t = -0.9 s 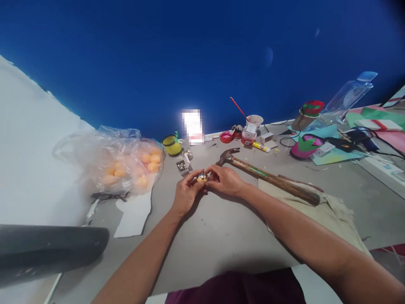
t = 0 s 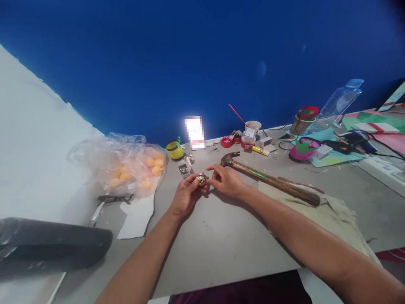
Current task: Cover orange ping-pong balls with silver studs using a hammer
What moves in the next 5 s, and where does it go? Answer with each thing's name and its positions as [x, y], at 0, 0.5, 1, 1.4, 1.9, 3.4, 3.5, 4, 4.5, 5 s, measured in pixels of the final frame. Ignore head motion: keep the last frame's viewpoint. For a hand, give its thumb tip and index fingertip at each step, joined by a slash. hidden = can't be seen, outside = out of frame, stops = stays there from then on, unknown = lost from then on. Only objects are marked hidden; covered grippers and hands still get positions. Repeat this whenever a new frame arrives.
claw hammer with wooden handle: [266, 178] [266, 178] [266, 178] [266, 178] [266, 178] [267, 175] [267, 175] [262, 174] [254, 168] [245, 169]
left hand: [201, 179]/[203, 174] [190, 174]/[197, 174] [197, 183]/[199, 169] [200, 186]/[200, 173] [208, 185]/[201, 173] [202, 188]/[203, 180] [203, 188]/[203, 180] [204, 182]/[199, 174] [202, 181]/[197, 172] [205, 186]/[201, 174]
right hand: [207, 181]/[206, 171] [230, 167]/[232, 161] [229, 164]/[230, 159] [222, 165]/[221, 165] [205, 184]/[199, 174] [232, 162]/[236, 159] [232, 166]/[237, 164] [229, 167]/[232, 161] [224, 161]/[224, 155] [216, 166]/[216, 162]

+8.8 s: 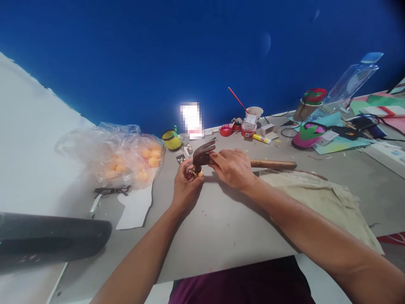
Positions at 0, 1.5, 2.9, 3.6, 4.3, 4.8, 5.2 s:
claw hammer with wooden handle: [245, 161] [262, 164] stops
left hand: [205, 175]/[194, 159] [203, 174]/[200, 165] [202, 177]/[202, 168] [203, 176]/[196, 163] [204, 177]/[201, 163] [181, 162]/[183, 165] [181, 161]/[183, 166]
right hand: [212, 160]/[211, 153] [205, 174]/[204, 173] [205, 132]/[207, 137] [203, 165]/[203, 164] [203, 174]/[199, 170] stops

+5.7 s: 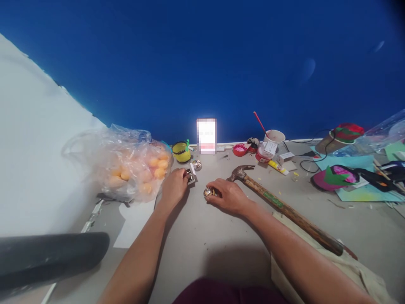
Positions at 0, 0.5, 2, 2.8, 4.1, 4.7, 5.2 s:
left hand: [186, 175]/[187, 180] [185, 175]/[187, 177] [205, 195]/[205, 194] [205, 194]/[206, 193] [202, 190]/[206, 183] [208, 194]/[206, 180] [210, 195]/[206, 182]
right hand: [207, 198]/[206, 190] [208, 198]/[207, 190] [206, 195]/[203, 194] [210, 192]/[207, 195] [216, 181]/[218, 180] [216, 181]/[217, 179] [213, 186]/[215, 185]

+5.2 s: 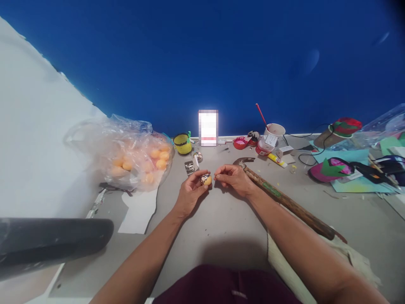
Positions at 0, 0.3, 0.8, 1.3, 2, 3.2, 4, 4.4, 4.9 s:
left hand: [211, 185]/[207, 172] [207, 182]/[204, 171] [205, 181]/[204, 170] stops

